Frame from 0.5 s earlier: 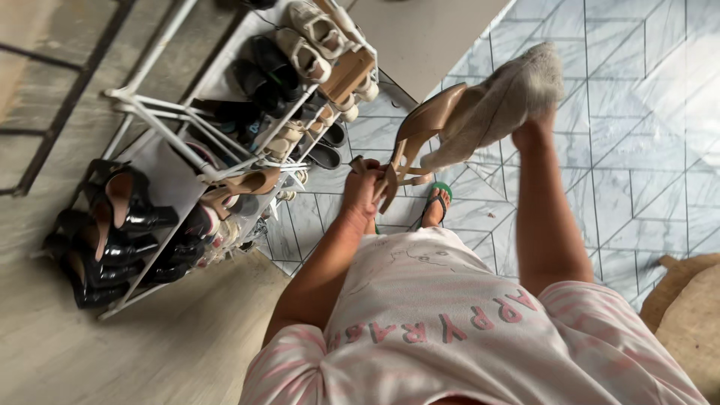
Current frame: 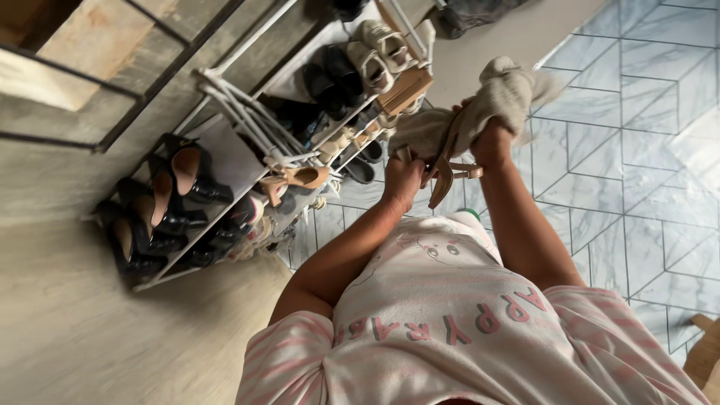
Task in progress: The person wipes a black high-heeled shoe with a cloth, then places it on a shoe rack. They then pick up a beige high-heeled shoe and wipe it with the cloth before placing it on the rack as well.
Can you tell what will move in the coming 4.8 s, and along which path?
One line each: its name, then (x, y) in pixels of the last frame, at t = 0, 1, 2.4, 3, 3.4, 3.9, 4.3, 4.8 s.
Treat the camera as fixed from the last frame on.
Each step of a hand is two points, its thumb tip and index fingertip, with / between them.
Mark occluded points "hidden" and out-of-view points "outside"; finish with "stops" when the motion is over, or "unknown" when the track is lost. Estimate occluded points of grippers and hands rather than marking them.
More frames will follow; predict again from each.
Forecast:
beige high-heeled slingback shoe: (450, 146) (464, 119) (477, 120) (477, 95) (478, 77) (443, 68) (444, 68) (427, 79)
off-white cloth: (497, 99) (483, 66) (504, 81) (502, 65) (527, 64) (489, 146) (512, 121) (494, 131)
left hand: (421, 164)/(422, 160) (451, 159)/(449, 158) (458, 154)/(447, 147) (452, 131)/(457, 129) (455, 124)/(463, 122) (440, 100)/(446, 101) (435, 101)/(444, 100) (424, 105)/(434, 99)
right hand: (485, 101)/(478, 94) (477, 58)/(478, 50) (513, 44)/(507, 32) (497, 47)/(485, 42) (514, 30)/(490, 31) (475, 100)/(457, 95) (488, 96)/(475, 102) (477, 93)/(473, 100)

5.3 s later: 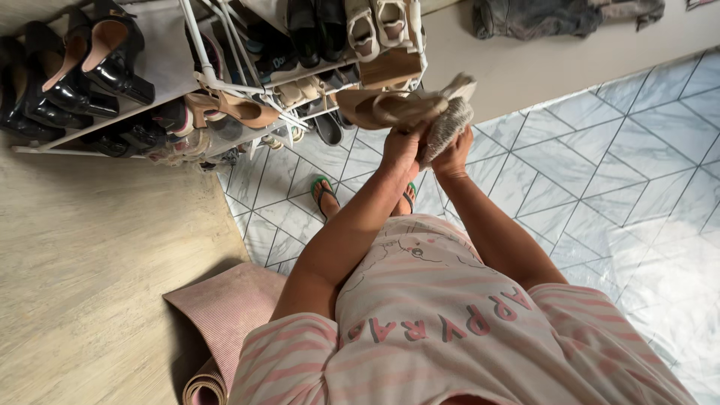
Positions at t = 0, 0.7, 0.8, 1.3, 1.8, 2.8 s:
beige high-heeled slingback shoe: (394, 108) (423, 131) (426, 135) (409, 156) (372, 152) (234, 130)
off-white cloth: (448, 124) (450, 93) (450, 87) (444, 113) (406, 134) (240, 184)
left hand: (424, 119)/(424, 117) (414, 170)/(408, 164) (417, 175)/(410, 163) (400, 187)/(395, 178) (349, 166)/(344, 163) (224, 102)/(223, 104)
right hand: (449, 122)/(444, 115) (460, 86)/(444, 84) (468, 85)/(454, 76) (442, 100)/(435, 91) (397, 102)/(393, 105) (235, 156)/(238, 130)

